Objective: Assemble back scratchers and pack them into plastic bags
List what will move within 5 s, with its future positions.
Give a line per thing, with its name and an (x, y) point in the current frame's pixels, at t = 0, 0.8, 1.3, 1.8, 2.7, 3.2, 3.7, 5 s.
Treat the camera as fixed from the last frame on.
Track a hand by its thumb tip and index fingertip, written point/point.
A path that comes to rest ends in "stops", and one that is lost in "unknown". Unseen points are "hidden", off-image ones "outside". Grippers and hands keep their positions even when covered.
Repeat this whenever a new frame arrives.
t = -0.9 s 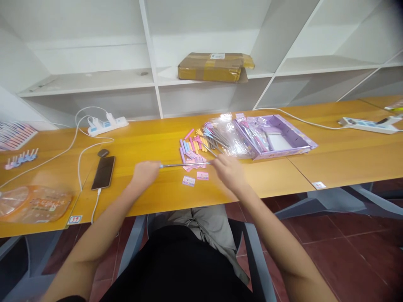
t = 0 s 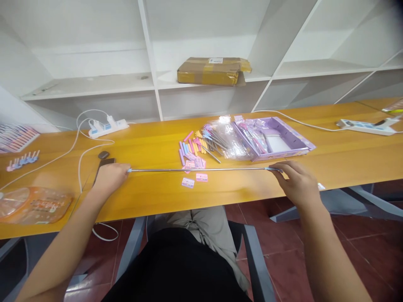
blue telescopic back scratcher: (198, 169) (187, 172) (188, 173) (182, 168) (192, 179) (196, 176) (191, 167) (176, 148)
left hand: (125, 170)/(124, 174) (175, 172)/(175, 176) (173, 174)/(173, 177) (146, 171)/(147, 174) (124, 182)/(124, 185) (133, 179)/(133, 182) (179, 170)/(180, 171) (178, 160)/(179, 158)
right hand: (270, 168)/(269, 168) (198, 172)/(195, 174) (195, 172)/(194, 173) (214, 166)/(213, 168) (259, 177)/(257, 177) (262, 174)/(260, 175) (198, 165)/(197, 167) (185, 146)/(183, 146)

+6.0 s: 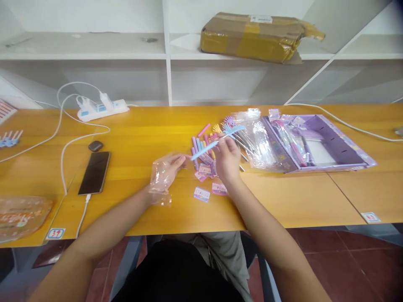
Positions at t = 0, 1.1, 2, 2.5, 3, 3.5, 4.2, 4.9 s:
blue telescopic back scratcher: (215, 143) (197, 161) (192, 164) (183, 154) (180, 155) (170, 153) (167, 148) (174, 144)
clear plastic bag: (161, 180) (149, 156) (159, 157) (147, 145) (158, 147) (165, 149) (162, 143) (169, 136)
left hand: (183, 155)/(186, 157) (169, 145)/(168, 146) (183, 156)/(183, 154) (161, 140)/(163, 144) (170, 146)/(171, 149) (186, 161)/(188, 162) (183, 156)/(183, 158) (193, 170)/(189, 169)
right hand: (219, 138)/(214, 138) (196, 163)/(198, 171) (191, 165)/(190, 155) (204, 165)/(199, 157) (199, 170)/(198, 155) (186, 173)/(188, 161) (188, 172)/(186, 169) (189, 167)/(192, 169)

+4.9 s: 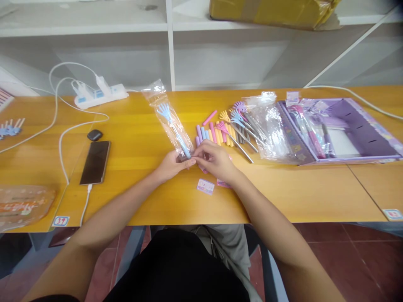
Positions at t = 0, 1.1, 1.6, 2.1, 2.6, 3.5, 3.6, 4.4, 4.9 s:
blue telescopic back scratcher: (175, 133) (180, 140) (181, 138) (183, 140) (198, 155) (181, 182) (180, 183) (173, 199) (175, 203)
clear plastic bag: (170, 123) (172, 130) (174, 129) (175, 131) (195, 146) (180, 184) (178, 185) (171, 199) (174, 201)
purple paper label card: hidden hidden hidden hidden hidden (210, 149) (210, 150) (189, 150) (193, 145)
left hand: (196, 161)/(192, 160) (197, 160)/(194, 166) (195, 158)/(192, 166) (197, 162)/(191, 168) (195, 168)/(193, 172) (191, 155)/(186, 145) (188, 157)/(186, 145) (187, 145)/(186, 151) (195, 156)/(193, 155)
right hand: (192, 157)/(195, 160) (192, 153)/(199, 156) (194, 152)/(199, 155) (192, 158)/(199, 156) (193, 156)/(195, 157) (209, 148)/(216, 148) (209, 149)/(215, 149) (193, 154)/(194, 153) (197, 148)/(198, 145)

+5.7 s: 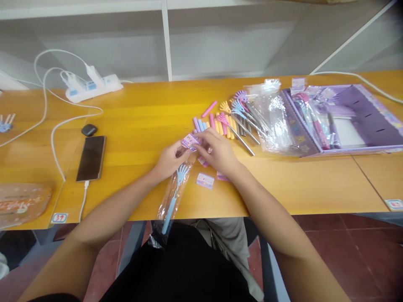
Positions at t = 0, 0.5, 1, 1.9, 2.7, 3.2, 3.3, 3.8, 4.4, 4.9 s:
blue telescopic back scratcher: (174, 198) (174, 198) (174, 198) (175, 199) (176, 199) (182, 194) stops
clear plastic bag: (173, 197) (173, 197) (173, 197) (174, 197) (174, 198) (179, 193) stops
purple paper label card: (190, 142) (191, 143) (190, 144) (189, 148) (191, 150) (193, 146) stops
right hand: (195, 145)/(192, 139) (197, 146)/(189, 140) (197, 146)/(190, 140) (194, 152)/(189, 149) (194, 145)/(195, 142) (200, 141)/(200, 143) (197, 146)/(196, 147) (195, 149)/(194, 150) (192, 150)/(193, 140) (196, 149)/(190, 135)

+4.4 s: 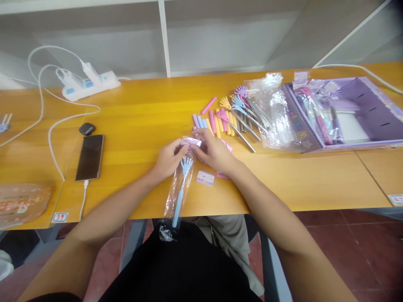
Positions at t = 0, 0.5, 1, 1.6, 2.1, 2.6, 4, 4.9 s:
blue telescopic back scratcher: (181, 191) (181, 191) (188, 186) (183, 159) (282, 70) (324, 110) (332, 113) (332, 113)
clear plastic bag: (179, 190) (179, 189) (186, 184) (180, 156) (287, 53) (322, 106) (330, 109) (330, 109)
purple paper label card: (191, 143) (191, 142) (191, 137) (162, 116) outside (315, 70) stops
purple handle grip: hidden hidden hidden (196, 138) (196, 138) (196, 138) (186, 138) (184, 142)
left hand: (189, 145)/(189, 150) (187, 143)/(188, 151) (191, 147)/(188, 145) (167, 127)/(162, 128) (167, 126)/(167, 129) (171, 130)/(172, 132) (187, 149)/(190, 147) (187, 152)/(186, 153)
right hand: (192, 147)/(192, 137) (195, 146)/(189, 132) (198, 141)/(196, 122) (181, 167)/(186, 158) (264, 99)/(270, 74) (322, 118)/(318, 111) (255, 115)/(251, 111) (260, 113)/(259, 115)

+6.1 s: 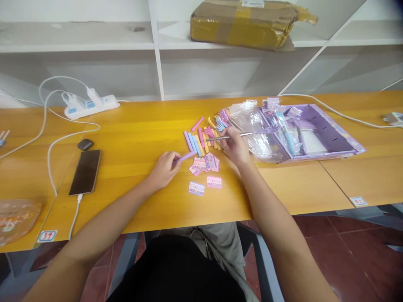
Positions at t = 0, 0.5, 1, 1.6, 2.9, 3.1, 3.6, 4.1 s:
metal rod with purple claw: (241, 135) (230, 142) (228, 142) (228, 144) (227, 144) (225, 144) (221, 147) (219, 148)
left hand: (179, 162)/(180, 162) (182, 163)/(182, 163) (183, 161)/(184, 163) (183, 162)/(184, 166) (183, 163)/(186, 166) stops
right hand: (230, 126)/(222, 138) (214, 141)/(213, 147) (213, 138)/(207, 148) (213, 138)/(206, 149) (211, 139)/(203, 152) (208, 139)/(201, 152) (203, 141)/(195, 153) (203, 143)/(190, 155)

